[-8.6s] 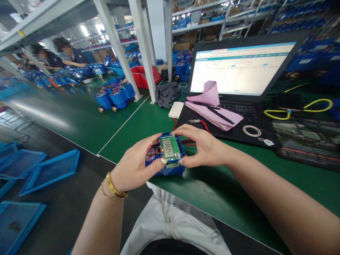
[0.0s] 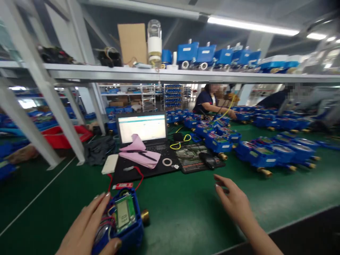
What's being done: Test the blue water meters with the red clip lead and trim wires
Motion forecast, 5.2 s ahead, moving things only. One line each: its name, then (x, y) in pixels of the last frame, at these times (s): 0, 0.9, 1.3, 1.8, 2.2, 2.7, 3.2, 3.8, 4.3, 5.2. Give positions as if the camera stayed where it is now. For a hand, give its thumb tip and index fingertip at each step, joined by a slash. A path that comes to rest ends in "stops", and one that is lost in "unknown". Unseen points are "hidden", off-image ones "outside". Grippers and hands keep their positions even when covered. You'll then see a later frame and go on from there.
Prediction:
red clip lead: (138, 181) (122, 190) (126, 182) (127, 199) (127, 202) (128, 203) (127, 205) (122, 209) stops
left hand: (110, 233)/(107, 200) (123, 252)/(113, 208) (114, 235)/(114, 209) (110, 239)/(114, 210) (120, 253)/(114, 210) (118, 252)/(115, 210) (118, 251)/(115, 211) (117, 248)/(115, 211) (117, 251)/(114, 211) (113, 250)/(113, 211)
right hand: (217, 184)/(214, 177) (128, 172)/(129, 171) (125, 203)/(126, 191) (124, 225)/(124, 226) (125, 225)/(122, 227) (123, 226)/(120, 230) (123, 226)/(119, 232) (123, 227)/(121, 239) (122, 230)/(121, 241) (121, 231)/(122, 240)

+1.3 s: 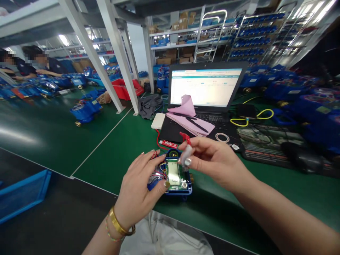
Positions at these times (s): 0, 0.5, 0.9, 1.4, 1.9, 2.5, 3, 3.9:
red clip lead: (184, 140) (180, 157) (179, 158) (178, 160) (178, 161) (172, 162) stops
left hand: (166, 180)/(165, 158) (161, 180)/(165, 159) (168, 193)/(165, 160) (167, 191)/(166, 160) (166, 190)/(166, 161) (166, 188)/(166, 160) (165, 190)/(165, 160) (163, 188)/(164, 160)
right hand: (183, 163)/(182, 150) (177, 179)/(178, 180) (177, 178)/(175, 179) (175, 178)/(172, 180) (175, 178)/(172, 182) (176, 180)/(173, 187) stops

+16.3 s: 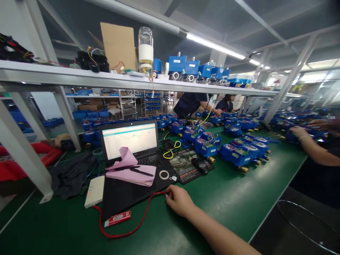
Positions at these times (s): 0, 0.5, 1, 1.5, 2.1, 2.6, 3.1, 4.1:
red clip lead: (135, 227) (140, 241) (139, 234) outside outside outside outside hidden
right hand: (164, 196)/(166, 194) (163, 212)/(163, 215) outside/(151, 252) outside outside outside outside unknown

